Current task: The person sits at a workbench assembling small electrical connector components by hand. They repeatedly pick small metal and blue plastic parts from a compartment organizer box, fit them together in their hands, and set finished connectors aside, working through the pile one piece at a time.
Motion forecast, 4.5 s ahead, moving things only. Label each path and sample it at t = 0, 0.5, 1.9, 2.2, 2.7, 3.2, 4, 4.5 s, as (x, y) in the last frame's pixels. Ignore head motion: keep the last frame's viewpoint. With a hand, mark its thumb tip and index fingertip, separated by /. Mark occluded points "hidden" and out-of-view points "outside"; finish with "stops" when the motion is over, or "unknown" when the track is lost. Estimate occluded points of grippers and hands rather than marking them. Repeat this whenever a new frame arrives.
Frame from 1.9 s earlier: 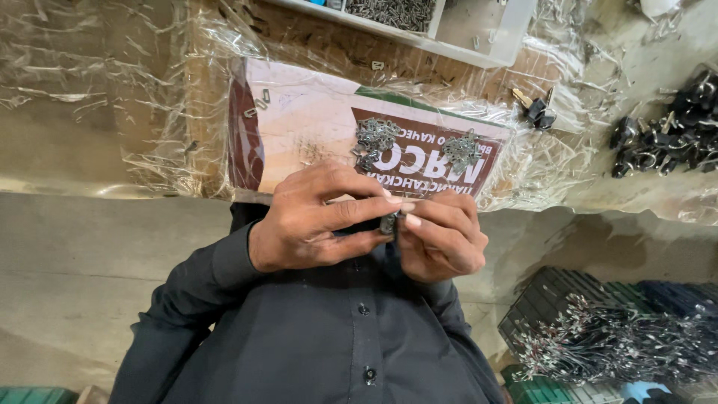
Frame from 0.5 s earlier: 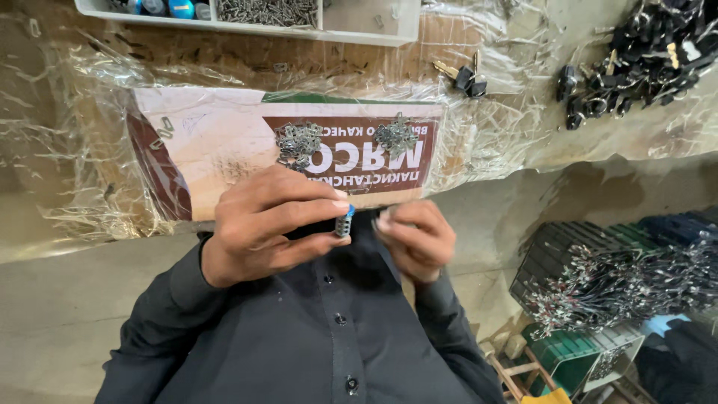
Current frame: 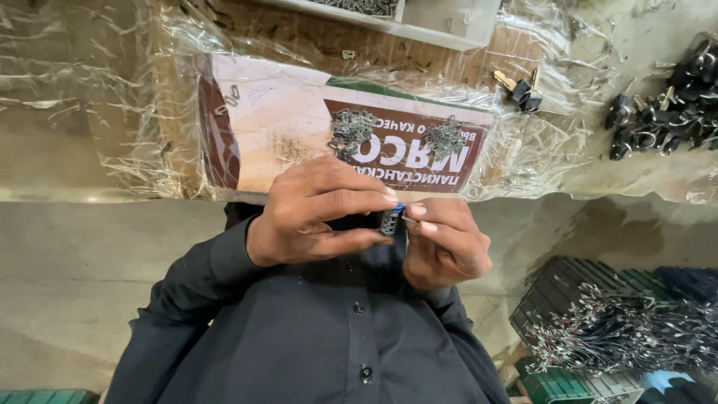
blue-capped lock cylinder: (392, 219) (381, 210) (315, 200) (163, 160) (192, 156) (221, 158) (276, 181) (245, 173)
left hand: (381, 239)/(387, 200) (367, 222)/(381, 194) (312, 219)/(297, 184) (178, 176)/(130, 144) (209, 172)/(162, 135) (239, 173)/(196, 139) (286, 197)/(257, 158) (251, 192)/(220, 155)
right hand: (407, 213)/(428, 221) (386, 210)/(393, 206) (337, 207)/(349, 189) (276, 188)/(273, 145) (286, 191)/(277, 159) (281, 190)/(269, 147) (302, 171)/(301, 168) (288, 169)/(288, 135)

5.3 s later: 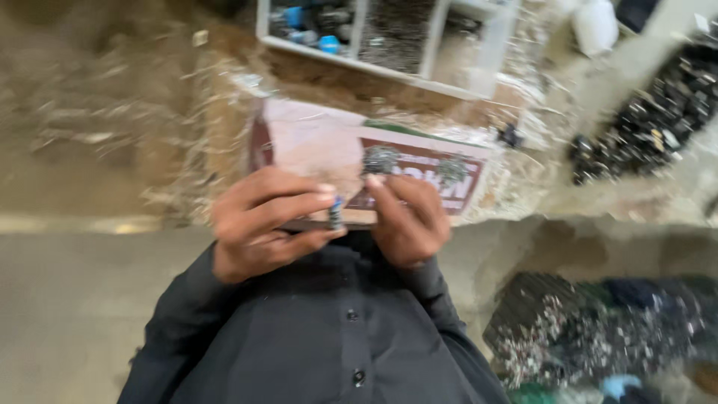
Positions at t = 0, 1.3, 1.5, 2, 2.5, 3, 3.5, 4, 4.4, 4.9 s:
blue-capped lock cylinder: (335, 213) (342, 219) (340, 216) (358, 223) (374, 224) (367, 222) (219, 211) (324, 217) (343, 220) (350, 217)
left hand: (334, 229)/(325, 197) (338, 238)/(334, 205) (337, 233)/(334, 200) (355, 237)/(355, 207) (369, 240)/(369, 209) (362, 235)/(365, 208) (242, 222)/(202, 194) (325, 232)/(310, 203) (345, 236)/(332, 205) (351, 235)/(340, 202)
right hand: (386, 191)/(382, 189) (378, 218)/(399, 205) (358, 230)/(384, 198) (389, 214)/(398, 210) (401, 225)/(405, 219) (377, 225)/(386, 215) (270, 209)/(281, 146) (361, 218)/(364, 210) (354, 224)/(361, 215) (364, 220)/(368, 208)

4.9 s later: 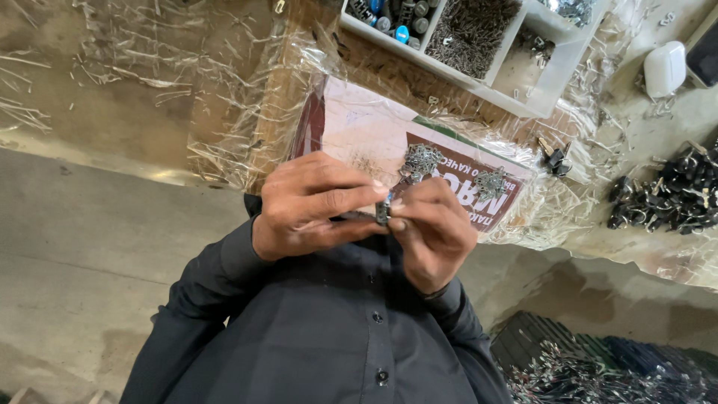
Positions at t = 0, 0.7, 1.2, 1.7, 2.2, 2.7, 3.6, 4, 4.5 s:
blue-capped lock cylinder: (383, 210) (403, 189) (456, 200) (427, 185) hidden hidden hidden hidden hidden
black-headed key set: (555, 160) (555, 160) (494, 211) (460, 189) hidden hidden hidden hidden hidden
black-headed key set: (622, 189) (622, 189) (622, 189) (622, 189) (622, 189) (622, 189) (614, 191) (524, 187) (559, 170)
left hand: (380, 227)/(379, 191) (382, 194)/(401, 176) (441, 208)/(464, 188) (410, 194)/(416, 177) (352, 173)/(327, 128) (366, 164)/(343, 127) (349, 147)/(325, 116) (411, 176)/(409, 138) (418, 142)/(420, 107)
right hand: (393, 217)/(401, 206) (548, 170)/(567, 154) (490, 214)/(506, 196) (443, 191)/(462, 171) (595, 123)/(621, 73) (406, 244)/(412, 238) (603, 189)/(628, 184) (547, 189)/(552, 181) (573, 175)/(584, 162)

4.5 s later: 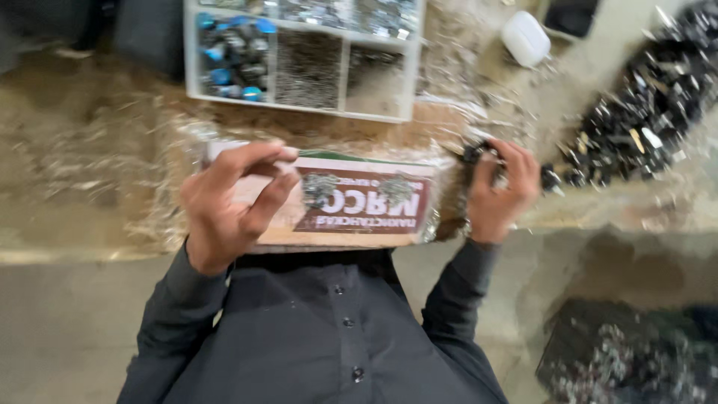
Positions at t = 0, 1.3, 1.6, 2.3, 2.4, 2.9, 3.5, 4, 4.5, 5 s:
black-headed key set: (477, 154) (470, 141) stops
blue-capped lock cylinder: hidden (316, 84) (270, 42) (283, 43) (282, 41) (276, 46) (277, 48) (276, 49) (270, 39) (275, 44)
left hand: (288, 175)/(273, 147) (303, 113)/(290, 79) (285, 75)/(267, 13) (291, 69)/(274, 15) (287, 69)/(273, 16) (284, 69)/(269, 18) (284, 74)/(269, 20) (284, 67)/(264, 29) (276, 64)/(251, 19) (284, 68)/(263, 24)
right hand: (490, 156)/(494, 141) (331, 103)/(342, 95) (330, 60)/(340, 42) (312, 30)/(320, 25) (323, 26)/(329, 18) (305, 46)/(303, 42) (316, 45)/(321, 47) (309, 46)/(311, 37) (317, 45)/(321, 34) (307, 55)/(306, 46)

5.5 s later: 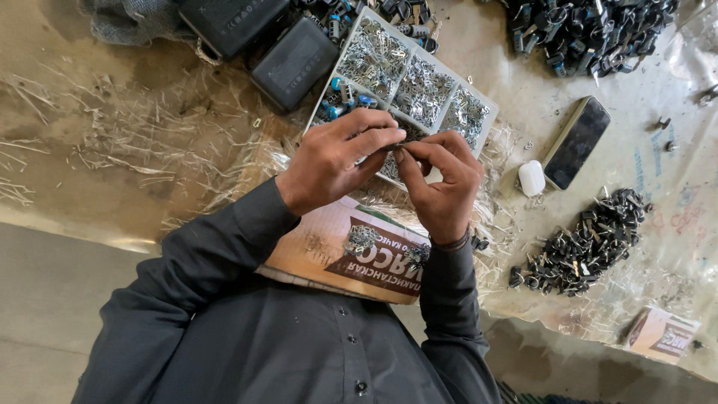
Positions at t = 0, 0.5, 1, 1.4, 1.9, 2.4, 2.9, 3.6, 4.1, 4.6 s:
blue-capped lock cylinder: (395, 145) (395, 142) (394, 147) (396, 150) (396, 148) (394, 146) (397, 149) (394, 149) (393, 151) (385, 169)
left hand: (383, 155)/(399, 133) (381, 158)/(396, 136) (390, 161)/(389, 133) (392, 163)/(392, 137) (393, 161)/(394, 133) (389, 160)/(395, 133) (391, 161)/(400, 139) (387, 163)/(389, 136) (390, 164)/(390, 138) (381, 185)/(382, 160)
right hand: (401, 152)/(405, 145) (408, 147)/(406, 148) (411, 149)/(421, 145) (411, 152)/(425, 155) (413, 145)/(421, 145) (401, 160)/(408, 155) (400, 159)/(407, 154) (404, 159)/(405, 149) (408, 161)/(414, 151) (383, 179)/(393, 159)

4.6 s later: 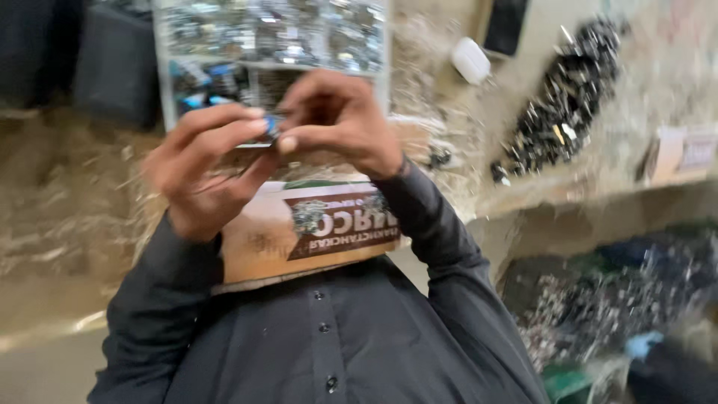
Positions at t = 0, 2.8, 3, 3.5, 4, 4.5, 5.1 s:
blue-capped lock cylinder: (271, 130) (165, 225) (162, 225) (161, 243) (162, 270) (268, 282) (291, 278)
left hand: (281, 148)/(258, 122) (189, 230)/(139, 222) (188, 229)/(136, 224) (185, 245)/(133, 244) (186, 270)/(133, 271) (273, 291)/(250, 277) (293, 286)/(280, 271)

